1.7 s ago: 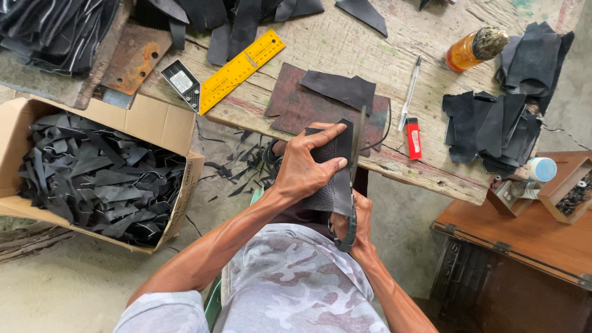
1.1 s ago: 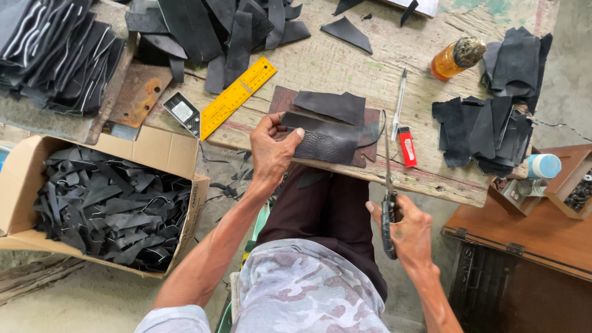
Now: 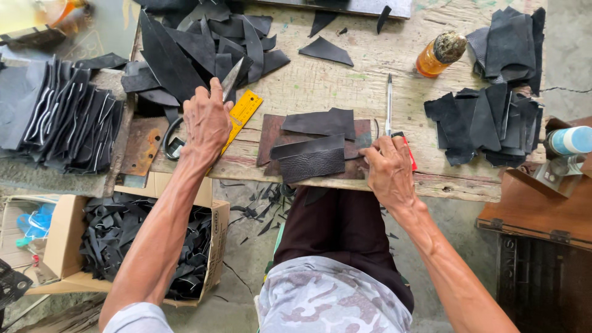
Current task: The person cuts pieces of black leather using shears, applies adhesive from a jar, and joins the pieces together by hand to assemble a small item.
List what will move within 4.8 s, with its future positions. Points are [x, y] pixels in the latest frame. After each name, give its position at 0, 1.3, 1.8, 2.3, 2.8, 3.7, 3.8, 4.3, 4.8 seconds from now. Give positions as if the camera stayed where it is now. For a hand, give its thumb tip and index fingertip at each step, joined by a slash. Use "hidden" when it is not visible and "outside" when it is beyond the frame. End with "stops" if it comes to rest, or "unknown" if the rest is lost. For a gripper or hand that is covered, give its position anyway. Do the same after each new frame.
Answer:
textured black leather piece with joined strip: [310, 158] [314, 157] [311, 154] [311, 152] [313, 149] [311, 148] [310, 148] [311, 143] [307, 138]
wide notched black leather piece: [321, 123] [321, 123] [327, 122] [328, 119] [327, 120] [327, 118] [326, 118] [326, 118] [319, 105]
left hand: [230, 103]/[214, 77] [300, 148]/[298, 134] [298, 127]/[305, 108] [297, 133]/[306, 112] [293, 134]/[304, 95] [293, 127]/[301, 98] [293, 128]/[301, 98] [293, 128]/[301, 98] [247, 122]/[242, 101]
right hand: [370, 158]/[364, 151] [333, 166]/[326, 157] [328, 175]/[310, 147] [327, 174]/[311, 146] [328, 175]/[311, 146] [329, 176]/[309, 146] [329, 176]/[309, 146] [330, 175]/[309, 144] [326, 161]/[307, 128]

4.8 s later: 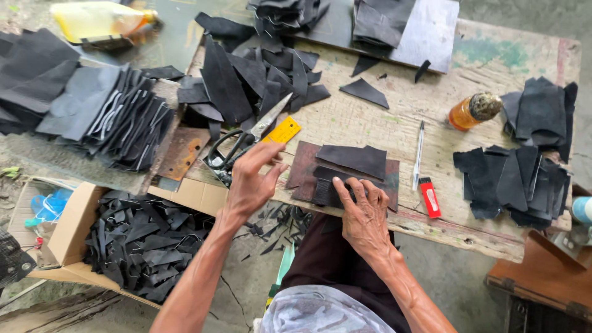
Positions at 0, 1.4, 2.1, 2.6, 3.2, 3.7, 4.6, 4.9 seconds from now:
tapered black leather piece with a hump: [220, 81] [197, 37] [265, 172] [346, 208] [349, 214] [348, 231] [349, 226] [335, 225]
long curved black leather strip: hidden [213, 42] [286, 173] [356, 228] [356, 234] [362, 247] [353, 245] [318, 231]
left hand: [283, 167]/[283, 147] [205, 39]/[183, 19] [281, 213]/[275, 208] [301, 234]/[312, 220] [314, 245]/[315, 235] [328, 279]/[332, 262] [306, 250]/[309, 228] [305, 243]/[303, 218]
right hand: [350, 213]/[337, 179] [365, 265]/[370, 270] [334, 254]/[334, 243] [378, 213]/[381, 211] [397, 218]/[390, 222] [395, 227]/[386, 214] [381, 245]/[385, 219] [345, 262]/[348, 251]

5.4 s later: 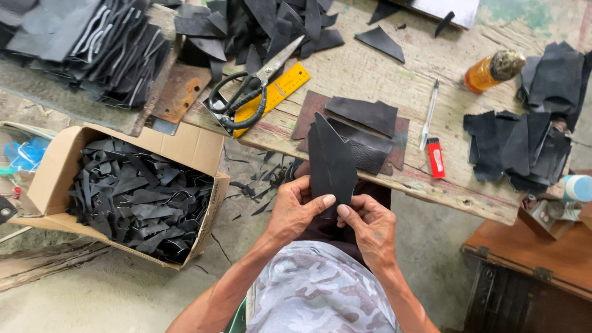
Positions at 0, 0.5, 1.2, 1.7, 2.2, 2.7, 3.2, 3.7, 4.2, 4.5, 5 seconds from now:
large black-handled shears: [256, 81] [256, 81] [256, 81] [256, 81] [256, 81] [256, 81] [289, 61] [265, 86] [260, 48] [245, 50] [245, 50]
wide notched black leather piece: [364, 115] [364, 115] [364, 115] [364, 115] [364, 115] [364, 115] [364, 115] [364, 115] [364, 115] [379, 107] [371, 115]
tapered black leather piece with a hump: [339, 162] [497, 155] [392, 95] [367, 119] [376, 103] [370, 75] [389, 75] [379, 86] [389, 85] stops
long curved black leather strip: [320, 168] [268, 85] [239, 45] [239, 45] [239, 45] [239, 45] [239, 45] [239, 45] hidden hidden hidden
left hand: [332, 199]/[332, 186] [278, 119]/[279, 122] [364, 82]/[362, 69] [335, 108]/[339, 105] [341, 102]/[346, 83] [336, 75]/[339, 59] [298, 65]/[292, 59] [275, 95]/[269, 81] [270, 53]/[267, 31] [356, 161]/[369, 143] [349, 177]/[367, 154]
right hand: [340, 209]/[341, 203] [487, 172]/[491, 171] [424, 118]/[422, 110] [402, 137]/[399, 128] [417, 118]/[414, 105] [412, 92]/[414, 80] [431, 84]/[425, 74] [419, 95]/[412, 85] [405, 118]/[401, 112] [401, 136]/[392, 126] [392, 141]/[366, 132]

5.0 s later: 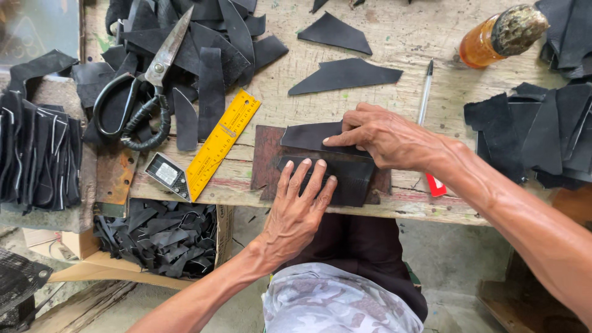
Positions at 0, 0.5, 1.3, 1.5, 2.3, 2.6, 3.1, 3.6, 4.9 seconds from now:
textured black leather piece with joined strip: [331, 179] [332, 180] [325, 194] [327, 198] [306, 219] [306, 219] [306, 219] [321, 197] [324, 184]
wide notched black leather piece: [319, 137] [324, 137] [310, 143] [312, 143] [311, 147] [311, 147] [311, 147] [311, 147] [319, 138]
left hand: [316, 208]/[331, 178] [315, 207]/[332, 177] [295, 187]/[317, 166] [298, 203]/[317, 172] [295, 195]/[305, 169] [217, 162]/[194, 141] [216, 159]/[201, 147] [294, 182]/[290, 167] [309, 193]/[306, 167]
right hand: [364, 146]/[326, 145] [366, 154]/[307, 142] [358, 162]/[309, 140] [358, 161]/[309, 139] [341, 165]/[302, 137] [350, 166]/[301, 137] [338, 178]/[310, 142] [356, 166]/[339, 148] [359, 173]/[329, 167]

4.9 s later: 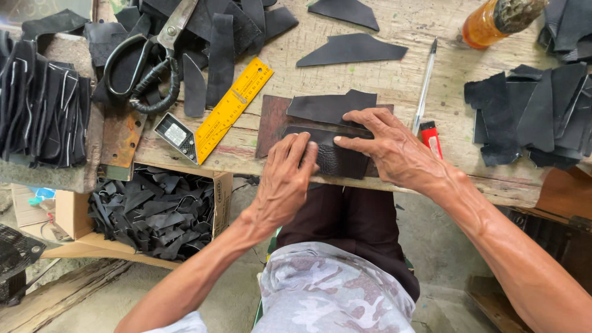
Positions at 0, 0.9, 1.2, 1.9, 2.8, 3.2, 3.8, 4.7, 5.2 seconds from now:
textured black leather piece with joined strip: [333, 153] [328, 147] [330, 146] [322, 149] stops
wide notched black leather piece: [331, 107] [318, 106] [321, 103] stops
yellow try square ruler: [230, 109] [230, 109] [230, 109] [230, 109] [232, 112] [319, 41] [335, 45] [337, 46] [340, 45]
left hand: [315, 169]/[314, 141] [341, 177]/[348, 143] [331, 175]/[351, 144] [327, 176]/[346, 144] [215, 122]/[212, 108] [300, 38]/[307, 33] [323, 45]/[330, 35] [321, 46]/[327, 38] [332, 47]/[332, 36]
right hand: [367, 152]/[337, 143] [363, 123]/[313, 114] [365, 125]/[315, 114] [338, 142]/[314, 113] [338, 144]/[314, 120] [339, 145]/[314, 116] [336, 148]/[313, 117] [352, 128]/[345, 100] [420, 100]/[438, 92]

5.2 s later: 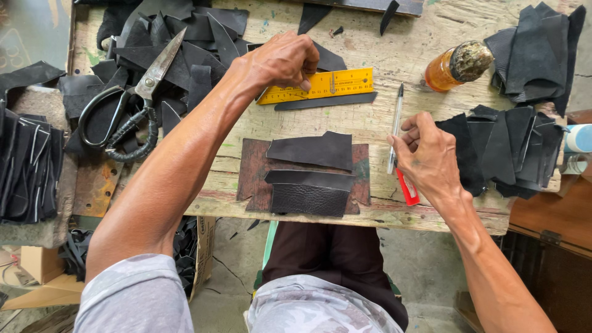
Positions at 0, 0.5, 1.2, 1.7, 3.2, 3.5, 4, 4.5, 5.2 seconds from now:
clear ballpoint pen: [396, 128] [391, 130] [425, 118] [434, 122] [421, 120] [419, 120] [407, 105] [405, 88] [417, 94]
left hand: [307, 88]/[307, 78] [304, 90]/[309, 80] [300, 90]/[308, 81] [303, 95]/[310, 86] [309, 87]/[312, 81] [306, 80]/[311, 78] [305, 72]/[302, 78] [299, 78]/[303, 77] [304, 77]/[301, 81]
right hand: [391, 137]/[406, 130] [387, 141]/[402, 120] [401, 130]/[413, 120] [408, 131]/[413, 126] [393, 130]/[400, 122] [391, 132]/[399, 124] [375, 106]/[381, 104] [389, 93]/[401, 72] [397, 85]/[386, 80]

